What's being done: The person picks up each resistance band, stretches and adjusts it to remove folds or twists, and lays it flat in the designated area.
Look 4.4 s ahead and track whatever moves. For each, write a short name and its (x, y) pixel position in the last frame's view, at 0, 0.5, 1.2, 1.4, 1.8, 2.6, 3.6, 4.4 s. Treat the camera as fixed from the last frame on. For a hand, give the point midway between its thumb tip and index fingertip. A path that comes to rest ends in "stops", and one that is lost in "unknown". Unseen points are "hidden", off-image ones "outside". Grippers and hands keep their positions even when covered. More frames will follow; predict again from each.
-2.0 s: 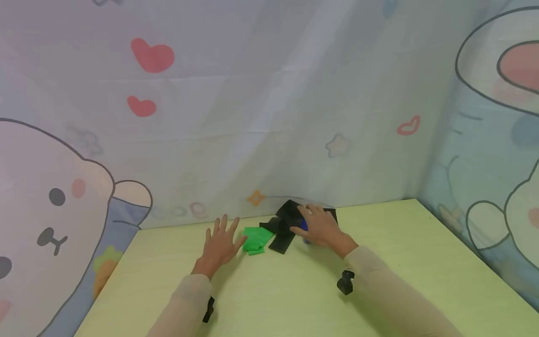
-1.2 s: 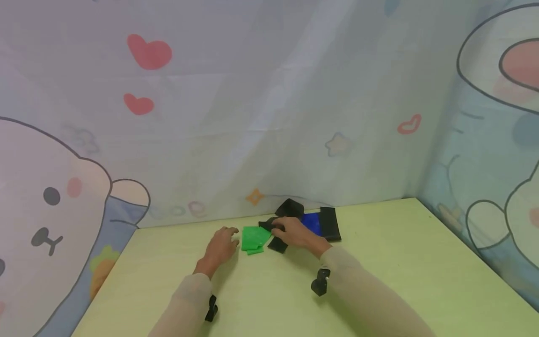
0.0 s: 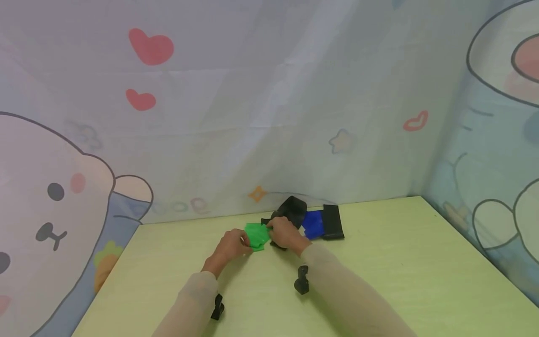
green resistance band: (258, 235) (257, 236) (261, 232) (262, 231) (263, 231) (260, 230) (258, 244) (259, 251)
left hand: (250, 244) (251, 245) (246, 240) (246, 239) (246, 243) (244, 250) (245, 276) (249, 282)
right hand: (266, 224) (267, 229) (269, 210) (271, 208) (271, 203) (265, 197) (269, 190) (266, 191)

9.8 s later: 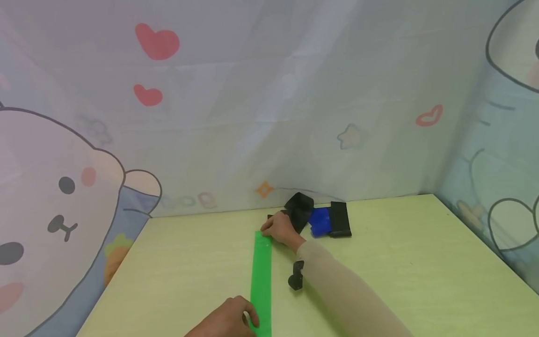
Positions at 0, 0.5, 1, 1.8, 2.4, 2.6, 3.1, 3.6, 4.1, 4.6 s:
left hand: (256, 322) (256, 322) (255, 325) (256, 325) (256, 328) (257, 330) (257, 331) stops

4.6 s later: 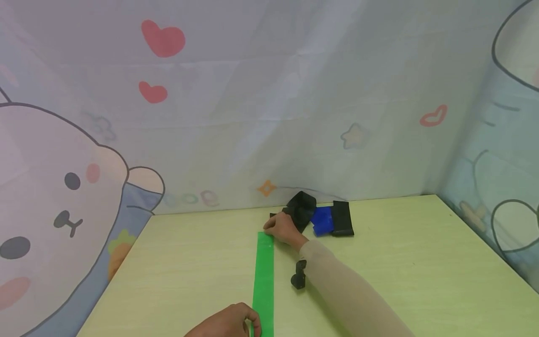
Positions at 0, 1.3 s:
left hand: (257, 332) (264, 258)
right hand: (263, 225) (284, 202)

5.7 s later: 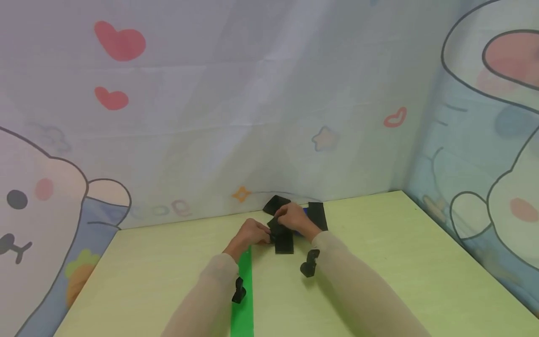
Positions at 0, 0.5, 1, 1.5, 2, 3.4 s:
left hand: (268, 233) (277, 240) (276, 235) (277, 244) (277, 248) (268, 266)
right hand: (276, 215) (276, 214) (274, 208) (273, 201) (272, 198) (270, 192)

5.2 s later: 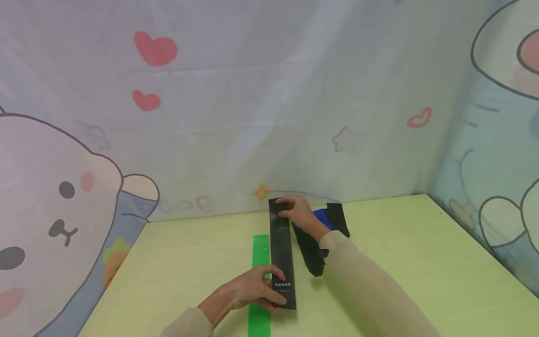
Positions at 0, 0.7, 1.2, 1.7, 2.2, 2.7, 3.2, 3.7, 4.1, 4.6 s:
black resistance band with white print: (281, 252) (282, 271) (283, 279) (281, 281) stops
left hand: (283, 281) (284, 299) (287, 307) (285, 311) (285, 313) (285, 314) (285, 313) (283, 316) stops
right hand: (274, 206) (274, 224) (275, 233) stops

